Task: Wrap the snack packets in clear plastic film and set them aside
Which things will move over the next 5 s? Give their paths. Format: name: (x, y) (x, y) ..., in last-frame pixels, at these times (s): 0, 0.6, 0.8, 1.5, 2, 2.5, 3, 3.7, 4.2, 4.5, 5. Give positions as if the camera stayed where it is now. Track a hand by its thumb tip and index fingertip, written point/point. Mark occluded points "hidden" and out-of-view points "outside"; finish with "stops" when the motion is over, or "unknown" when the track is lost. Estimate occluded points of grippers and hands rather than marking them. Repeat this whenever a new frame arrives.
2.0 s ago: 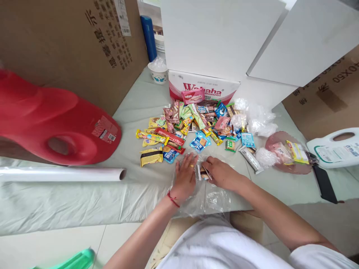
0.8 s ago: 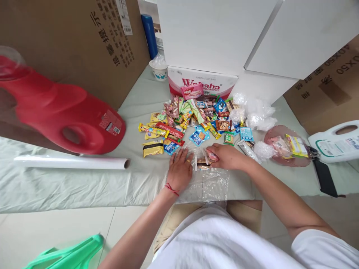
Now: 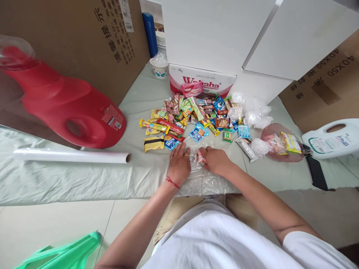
clear plastic film sheet: (206, 180) (206, 180) (206, 180) (201, 167) (197, 157) (211, 155) (206, 155) (196, 162) (198, 161) (209, 157) (211, 162)
brown and white snack packet: (197, 161) (197, 161) (197, 161) (197, 161) (197, 161) (209, 164) (208, 165) (195, 167) (193, 167) hidden hidden
pink snack packet: (201, 157) (199, 158) (200, 160) (204, 156) (204, 156) (209, 155) (207, 155) (199, 161) (202, 158) (207, 156) (208, 158)
left hand: (187, 158)/(190, 149) (185, 156)/(189, 147) (180, 154)/(185, 146) (177, 170)/(178, 172) (165, 145)/(167, 139) (205, 163)/(210, 157) (204, 165)/(209, 159) (182, 157)/(177, 150) (189, 151)/(187, 153) (199, 151)/(201, 155) (209, 165)/(206, 155)
right hand: (204, 164)/(202, 154) (203, 167)/(202, 156) (199, 171)/(200, 150) (224, 170)/(221, 172) (219, 156)/(221, 161) (218, 137)/(218, 137) (204, 144)/(203, 144) (204, 164)/(194, 156) (202, 170)/(193, 168) (204, 172)/(194, 169) (221, 159)/(220, 158)

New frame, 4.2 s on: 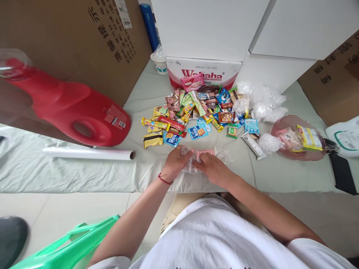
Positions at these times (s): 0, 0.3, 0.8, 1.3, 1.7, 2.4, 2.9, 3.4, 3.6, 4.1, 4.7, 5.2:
clear plastic film sheet: (197, 159) (209, 155) (212, 159) (206, 158) (204, 158) (220, 159) (307, 132) (291, 131) (292, 136) stops
brown and white snack packet: (194, 164) hidden hidden hidden hidden (216, 164) (305, 133) hidden hidden hidden hidden hidden
pink snack packet: (202, 155) (208, 154) (209, 155) (205, 155) (203, 155) (223, 155) (309, 127) (291, 131) (292, 135) stops
clear plastic film sheet: (269, 143) (269, 143) (269, 143) (269, 143) (269, 143) (269, 143) (269, 143) (269, 143) (266, 142) (245, 143) (231, 151) (227, 157)
crumpled ball of plastic film: hidden hidden hidden hidden hidden hidden hidden (272, 142) (268, 140) (269, 126) stops
left hand: (188, 149)/(187, 151) (199, 148)/(201, 152) (210, 163)/(207, 152) (204, 170)/(211, 158) (203, 172)/(209, 159) (216, 154)/(222, 157) (221, 154)/(221, 155) (206, 159)/(208, 159) (208, 161)/(209, 163) (230, 151)/(226, 149) (227, 154)/(221, 156) (215, 150)/(211, 150)
right hand: (203, 167)/(194, 165) (205, 169)/(195, 166) (223, 157)/(223, 155) (210, 155)/(211, 158) (225, 156)/(217, 158) (219, 167)/(218, 151) (299, 132)/(305, 131) (294, 132)/(291, 132) (271, 144)/(271, 142) (249, 141)/(248, 142) (239, 152)/(237, 153) (243, 151)/(243, 154)

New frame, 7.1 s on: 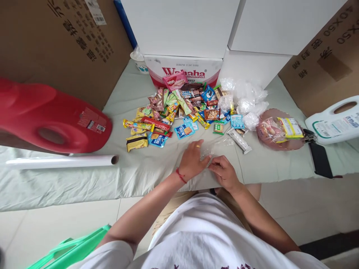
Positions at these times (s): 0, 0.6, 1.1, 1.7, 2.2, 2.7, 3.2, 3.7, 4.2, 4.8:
clear plastic film sheet: (216, 149) (211, 160) (215, 156) (214, 155) (208, 156) (211, 159) (215, 162) (219, 163) (218, 156) (209, 156)
left hand: (206, 154)/(203, 146) (203, 151)/(202, 155) (184, 148)/(183, 153) (205, 142)/(202, 142) (193, 142)/(192, 146) (190, 143)/(193, 145) (200, 139)/(203, 146) (202, 140)/(201, 146) (178, 133)/(173, 138) (191, 146)/(190, 149)
right hand: (214, 167)/(206, 169) (212, 146)/(215, 141) (226, 136)/(226, 143) (220, 144)/(215, 155) (216, 152)/(217, 145) (218, 141)/(216, 145) (228, 143)/(224, 148) (234, 145)/(230, 149) (238, 141)/(237, 146) (223, 140)/(223, 143)

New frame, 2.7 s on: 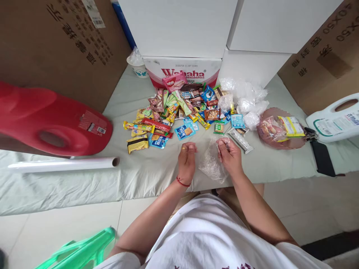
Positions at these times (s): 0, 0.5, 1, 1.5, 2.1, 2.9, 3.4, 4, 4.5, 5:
clear plastic film sheet: (213, 160) (216, 163) (220, 163) (219, 156) (211, 157) (213, 161) (216, 159) stops
left hand: (191, 144)/(194, 146) (201, 140)/(204, 147) (203, 140)/(203, 147) (179, 134)/(174, 139) (192, 147)/(192, 150) (195, 144)/(197, 149) (193, 144)/(196, 147) (214, 155)/(208, 158) (202, 155)/(197, 152) (192, 155)/(195, 145)
right hand: (219, 142)/(217, 145) (230, 143)/(225, 149) (235, 145)/(231, 150) (239, 142)/(238, 146) (224, 141)/(224, 143) (223, 140)/(224, 144) (229, 139)/(230, 142) (225, 141)/(227, 143) (234, 142)/(234, 146) (236, 142)/(236, 145)

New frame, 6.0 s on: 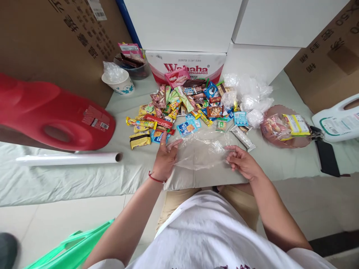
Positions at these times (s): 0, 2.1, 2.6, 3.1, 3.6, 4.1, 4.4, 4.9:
clear plastic film sheet: (202, 152) (210, 158) stops
brown cookie packet: (215, 111) (215, 111) (215, 111) (215, 111) (226, 107) (205, 113) (224, 121) (202, 155)
small blue snack packet: hidden hidden hidden hidden hidden hidden (217, 123) (210, 157)
left hand: (182, 146)/(168, 132) (192, 153)/(194, 142) (190, 150)/(191, 142) (189, 157)/(191, 146) (188, 157)/(191, 146) (189, 157)/(191, 146) (188, 156)/(190, 145) (183, 156)/(184, 143)
right hand: (226, 160)/(225, 149) (298, 90)/(293, 88) (224, 172)/(217, 159) (218, 119)/(216, 105) (225, 116)/(227, 111) (207, 119)/(210, 112) (217, 130)/(216, 117) (209, 165)/(205, 143)

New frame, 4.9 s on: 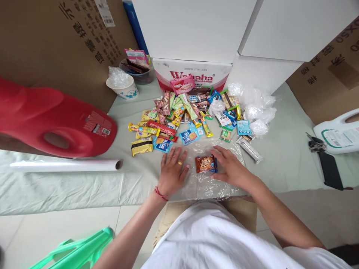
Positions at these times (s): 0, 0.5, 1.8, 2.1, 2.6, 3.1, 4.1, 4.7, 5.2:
clear plastic film sheet: (212, 173) (210, 171) (210, 173) (216, 174) (219, 174) (222, 171) (211, 164) (213, 160) (215, 163)
brown cookie packet: (205, 164) (202, 162) (214, 168) (215, 167) (215, 167) (215, 167) (215, 167) (215, 167) (210, 168)
small blue snack packet: (213, 166) (213, 165) (208, 170) (227, 167) (227, 167) (227, 167) (227, 167) (227, 167) (222, 167)
left hand: (186, 165)/(187, 151) (183, 197)/(189, 192) (183, 192)/(189, 188) (180, 193)/(187, 190) (198, 181)/(202, 176) (205, 163)/(203, 166) (199, 152)/(193, 155) (190, 149)/(187, 150) (189, 156)/(206, 151)
right hand: (212, 176)/(209, 152) (237, 193)/(229, 191) (221, 178)/(215, 158) (234, 203)/(229, 188) (239, 184)/(238, 186) (243, 179)/(239, 181) (225, 150)/(229, 155) (239, 148)/(236, 138) (220, 171)/(210, 159)

